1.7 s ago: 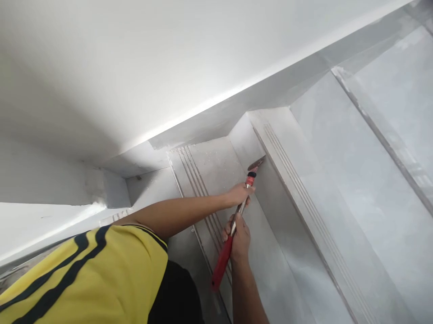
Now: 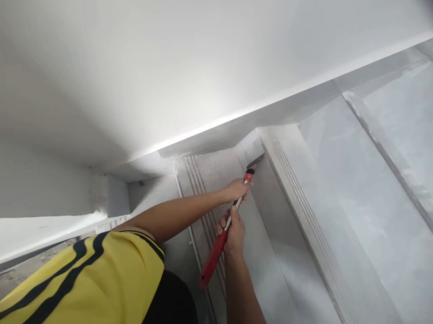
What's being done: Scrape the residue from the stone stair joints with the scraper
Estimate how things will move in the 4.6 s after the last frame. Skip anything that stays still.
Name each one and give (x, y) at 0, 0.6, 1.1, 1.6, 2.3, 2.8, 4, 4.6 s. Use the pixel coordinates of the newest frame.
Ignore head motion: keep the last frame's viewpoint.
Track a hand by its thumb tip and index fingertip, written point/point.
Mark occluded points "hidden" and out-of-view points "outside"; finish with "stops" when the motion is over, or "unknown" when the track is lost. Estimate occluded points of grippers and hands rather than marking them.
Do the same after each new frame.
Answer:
red-handled scraper: (230, 220) (228, 194) (228, 204) (227, 184) (226, 183) (221, 186) (219, 183) (223, 188)
left hand: (252, 179)/(246, 184) (249, 166)/(244, 171) (250, 166)/(245, 171) (247, 161)/(243, 166) (247, 159)/(242, 166) (246, 160)/(240, 167) (241, 159)/(235, 165) (242, 164)/(237, 169)
right hand: (233, 200)/(226, 209) (231, 187)/(226, 198) (232, 186)/(226, 197) (228, 180)/(224, 191) (227, 178)/(222, 189) (225, 179)/(220, 190) (222, 177)/(217, 186) (224, 182)/(220, 192)

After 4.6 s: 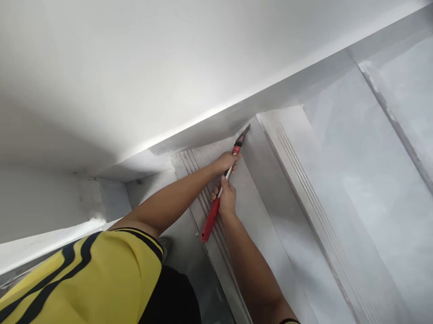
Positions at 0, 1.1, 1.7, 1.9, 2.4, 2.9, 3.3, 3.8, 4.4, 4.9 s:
red-handled scraper: (224, 183) (221, 179) (227, 180) (227, 201) (228, 209) (230, 187) (259, 257) (264, 282) outside outside
left hand: (242, 155)/(238, 161) (240, 153)/(236, 157) (243, 155)/(240, 161) (246, 166)/(241, 171) (250, 180)/(245, 186) (244, 158)/(240, 163) (274, 221)/(269, 224) (280, 248)/(273, 252) (311, 318)/(306, 321) (312, 283)/(299, 279)
right hand: (225, 177)/(221, 186) (223, 174)/(220, 183) (227, 177)/(223, 187) (229, 188)/(224, 197) (231, 202)/(226, 210) (232, 181)/(227, 191) (259, 250)/(253, 260) (251, 281)/(254, 284) outside outside

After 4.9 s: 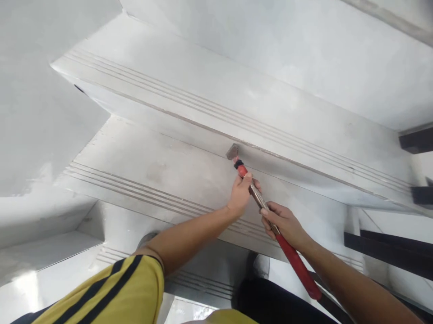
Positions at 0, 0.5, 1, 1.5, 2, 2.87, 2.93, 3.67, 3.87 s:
red-handled scraper: (271, 221) (281, 225) (251, 207) (241, 201) (250, 208) (212, 184) (209, 183) (165, 176) (148, 166)
left hand: (255, 173)/(253, 179) (259, 172)/(257, 178) (232, 159)/(231, 165) (224, 156)/(224, 163) (236, 164)/(235, 172) (199, 152)/(199, 154) (194, 149)/(193, 152) unknown
right hand: (265, 211)/(268, 219) (270, 213)/(273, 220) (242, 199)/(245, 204) (234, 193)/(237, 199) (244, 203)/(244, 208) (204, 177)/(212, 184) (199, 174)/(208, 181) (152, 163)/(163, 171) (138, 158)/(149, 166)

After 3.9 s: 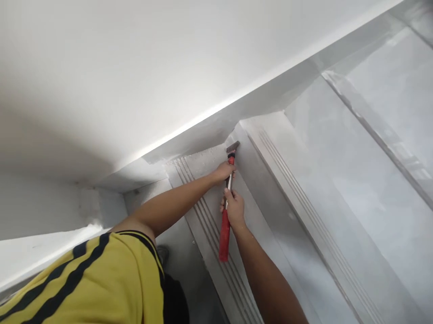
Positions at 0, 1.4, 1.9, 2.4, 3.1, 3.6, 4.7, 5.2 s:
red-handled scraper: (227, 202) (225, 195) (229, 213) (229, 229) (229, 206) (226, 199) (229, 205) (228, 195)
right hand: (227, 192)/(226, 201) (222, 178)/(221, 185) (227, 188)/(225, 196) (231, 201)/(228, 206) (228, 188)/(226, 195) (223, 178)/(221, 185) (227, 196)/(227, 208) (225, 185)/(225, 196)

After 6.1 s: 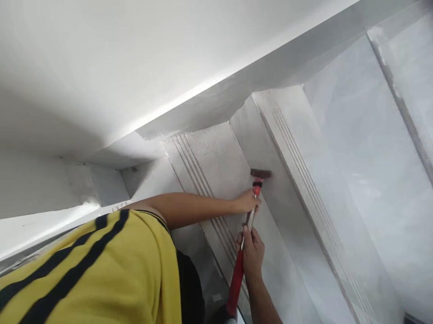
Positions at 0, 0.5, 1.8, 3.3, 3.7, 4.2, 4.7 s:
red-handled scraper: (244, 241) (233, 179) (277, 312) outside (378, 293) outside (397, 296)
left hand: (258, 200)/(256, 199) (243, 153)/(242, 154) outside/(273, 310) (272, 306)/(265, 302) (271, 299)/(264, 296) (272, 299)/(264, 293) (276, 300)/(271, 299)
right hand: (245, 224)/(240, 233) (233, 176)/(230, 186) (272, 312)/(271, 313) outside/(370, 303) (382, 303)/(357, 272) outside/(376, 306) (387, 288)/(361, 262)

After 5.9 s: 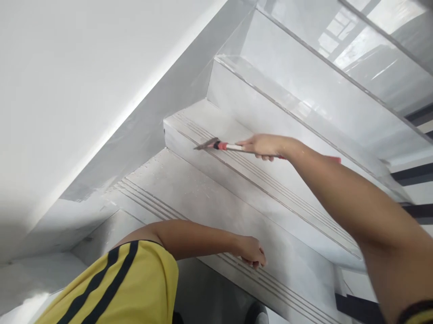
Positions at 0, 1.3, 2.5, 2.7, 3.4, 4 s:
red-handled scraper: (265, 152) (256, 132) (235, 108) (234, 107) (235, 111) (236, 111)
left hand: (266, 265)/(261, 266) (263, 258)/(258, 258) (258, 232)/(256, 233) (253, 224)/(250, 225) (249, 210)/(247, 213) (250, 214)/(248, 217)
right hand: (246, 151)/(245, 146) (226, 133)/(228, 131) (209, 112)/(215, 112) (208, 111)/(214, 111) (205, 114)/(211, 114) (208, 113)/(216, 114)

